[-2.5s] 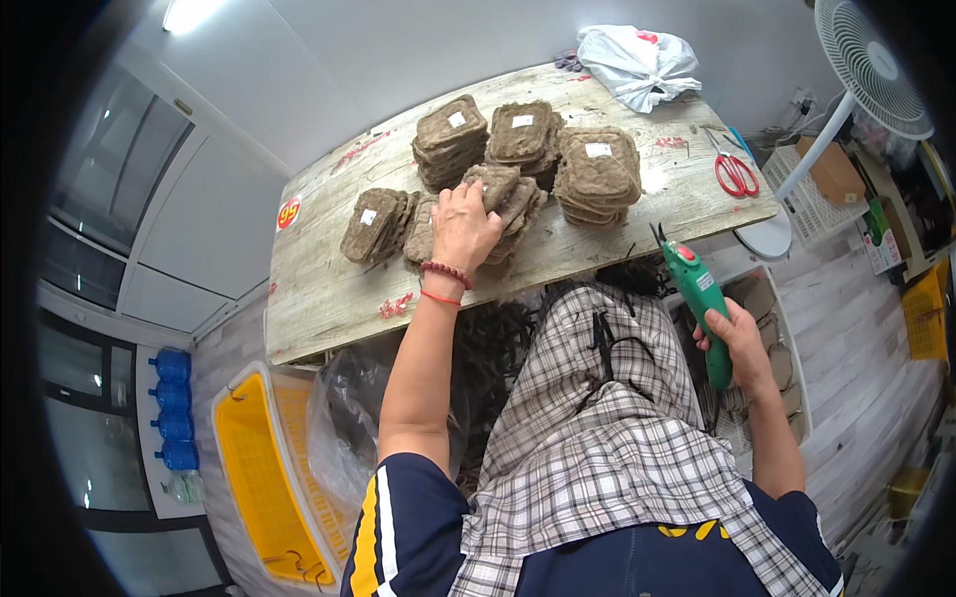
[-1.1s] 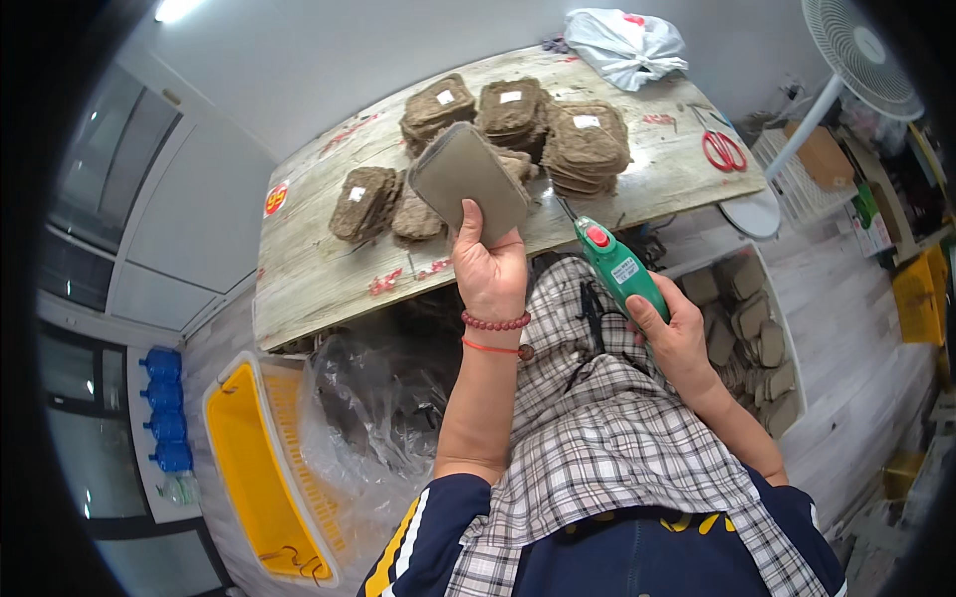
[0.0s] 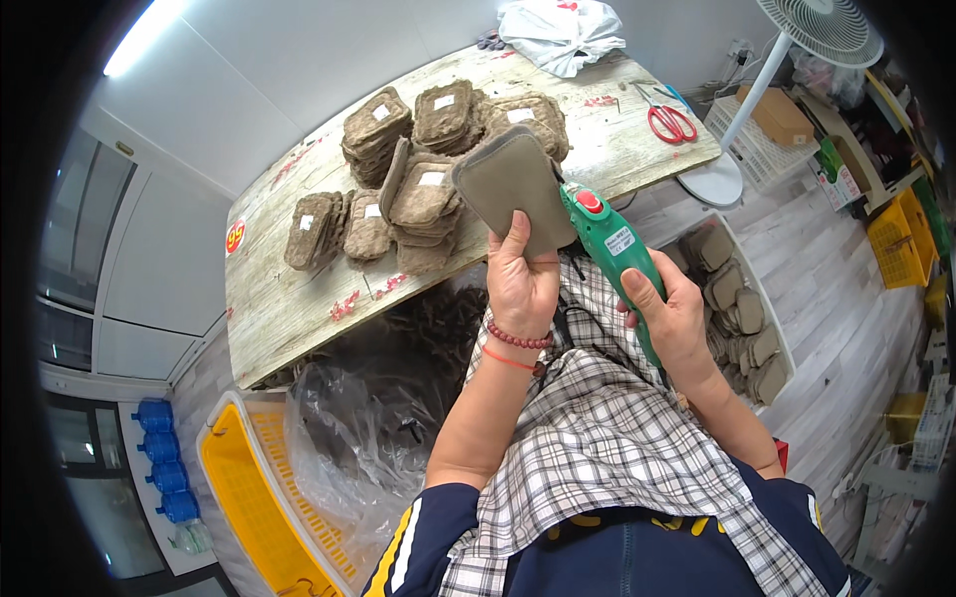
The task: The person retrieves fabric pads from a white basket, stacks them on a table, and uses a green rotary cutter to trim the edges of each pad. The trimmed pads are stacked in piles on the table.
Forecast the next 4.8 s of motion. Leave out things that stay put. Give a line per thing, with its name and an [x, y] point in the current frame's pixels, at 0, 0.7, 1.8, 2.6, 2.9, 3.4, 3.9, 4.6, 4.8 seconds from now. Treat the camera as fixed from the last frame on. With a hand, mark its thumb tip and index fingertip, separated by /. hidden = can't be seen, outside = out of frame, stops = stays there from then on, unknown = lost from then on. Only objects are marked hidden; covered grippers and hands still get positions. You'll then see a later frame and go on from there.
green electric cutter: [621, 263] [642, 267] [607, 292] [581, 320] [567, 324] [524, 323] [570, 314] [570, 309] [554, 282]
brown fabric pad: [515, 191] [524, 231] [512, 299] [466, 332] [473, 342] [466, 373] [304, 321] [312, 310] [312, 310]
brown fabric pad: [308, 228] [308, 228] [308, 228] [308, 228] [308, 228] [308, 228] [308, 228] [288, 216] [325, 230]
left hand: [515, 215]/[509, 192] [510, 249]/[507, 225] [499, 306]/[504, 277] [458, 314]/[458, 303] [473, 328]/[472, 314] [470, 358]/[473, 340] [304, 316]/[284, 312] [288, 241]/[285, 228] [329, 240]/[320, 228]
right hand: [626, 271]/[619, 256] [653, 277]/[639, 271] [617, 303]/[608, 294] [597, 335]/[590, 320] [583, 338]/[577, 324] [533, 332]/[532, 326] [587, 319]/[581, 314] [581, 322]/[579, 313] [567, 304]/[567, 283]

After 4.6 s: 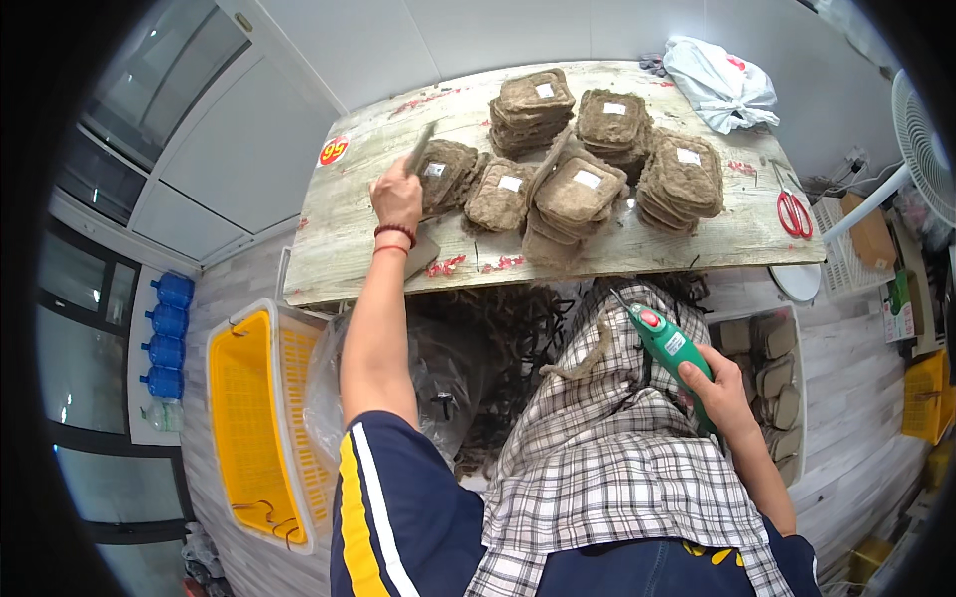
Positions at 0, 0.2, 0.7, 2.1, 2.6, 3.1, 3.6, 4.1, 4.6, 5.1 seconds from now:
green electric cutter: [674, 352] [677, 324] [711, 330] [725, 349] [697, 344] [686, 348] [673, 357] [655, 353] [671, 342] [670, 349]
brown fabric pad: [418, 151] [474, 181] [615, 210] [636, 300] [626, 328] [578, 326] [578, 342] [594, 371] [550, 304] [571, 299]
left hand: [409, 176]/[409, 161] [475, 193]/[465, 177] [616, 227]/[606, 208] [616, 312]/[626, 284] [607, 340]/[621, 315] [563, 312]/[558, 298] [570, 329]/[570, 311] [588, 354]/[593, 283] [519, 295]/[520, 283] [531, 291]/[528, 280]
right hand: [682, 368]/[677, 358] [684, 348]/[685, 328] [717, 347]/[711, 333] [734, 369]/[729, 349] [704, 364]/[701, 346] [697, 362]/[685, 354] [686, 374]/[679, 362] [668, 368]/[662, 357] [679, 354]/[670, 349] [678, 366]/[669, 355]

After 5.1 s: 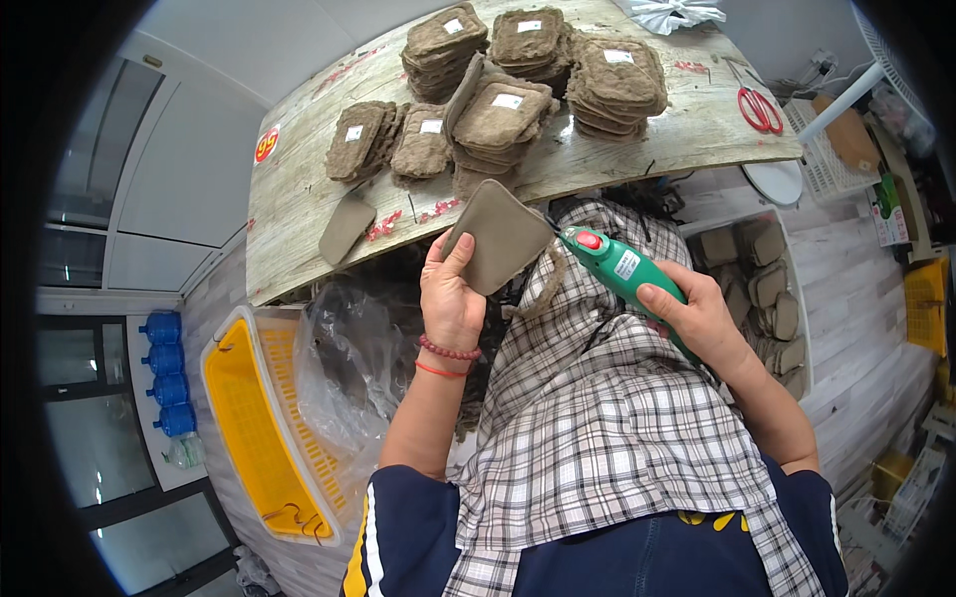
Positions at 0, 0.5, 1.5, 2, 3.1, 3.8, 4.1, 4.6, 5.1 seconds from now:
green electric cutter: [630, 272] [664, 251] [645, 259] [652, 235] [697, 235] [658, 259] [655, 259] [649, 273] [638, 283]
brown fabric pad: [497, 237] [348, 237] [344, 228] stops
brown fabric pad: [356, 139] [356, 139] [316, 128] [493, 128] [569, 199] [568, 253] [550, 264] [519, 267] [541, 291]
left hand: [463, 236]/[460, 225] [339, 234]/[335, 227] [319, 152]/[315, 134] [493, 141]/[476, 130] [567, 219]/[564, 186] [558, 268]/[568, 233] [536, 264]/[534, 238] [510, 253]/[507, 239] [544, 279]/[541, 264]
right hand: [641, 290]/[632, 279] [672, 263]/[663, 252] [652, 277]/[647, 259] [658, 260]/[654, 244] [708, 255]/[696, 239] [667, 280]/[665, 261] [669, 272]/[657, 269] [664, 287]/[653, 285] [654, 299]/[647, 284]

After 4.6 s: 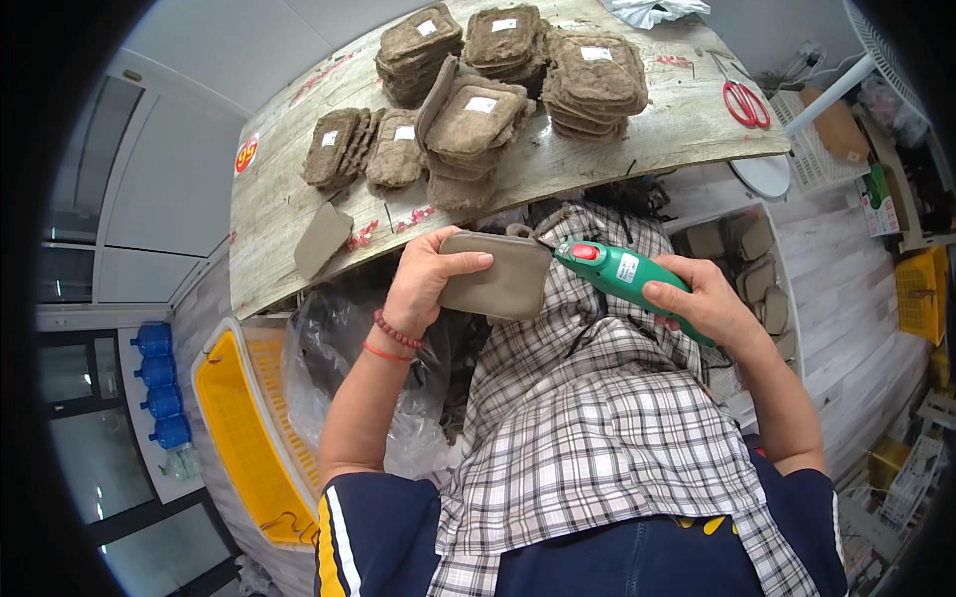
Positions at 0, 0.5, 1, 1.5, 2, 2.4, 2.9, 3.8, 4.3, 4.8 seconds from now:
green electric cutter: [630, 276] [619, 286] [596, 280] [583, 265] [601, 283] [602, 277] [632, 254] [628, 260] [612, 235] [648, 227]
brown fabric pad: [496, 275] [519, 298] [517, 300] [521, 307] [457, 247] [480, 250] [293, 252] [316, 238] stops
brown fabric pad: [330, 145] [330, 145] [330, 145] [330, 145] [330, 145] [330, 145] [330, 145] [316, 129] [406, 119] [511, 113]
left hand: [488, 260]/[485, 245] [524, 285]/[520, 270] [509, 290]/[504, 251] [502, 278]/[503, 254] [426, 258]/[425, 239] [447, 256]/[445, 242] [285, 250]/[278, 247] [310, 158]/[311, 139] [397, 140]/[396, 128] [509, 136]/[497, 117]
right hand: [646, 290]/[635, 288] [635, 302]/[629, 287] [611, 291]/[603, 284] [599, 276]/[591, 269] [615, 305]/[610, 288] [613, 299]/[607, 282] [641, 267]/[633, 255] [637, 279]/[633, 264] [623, 263]/[625, 239] [655, 252]/[652, 233]

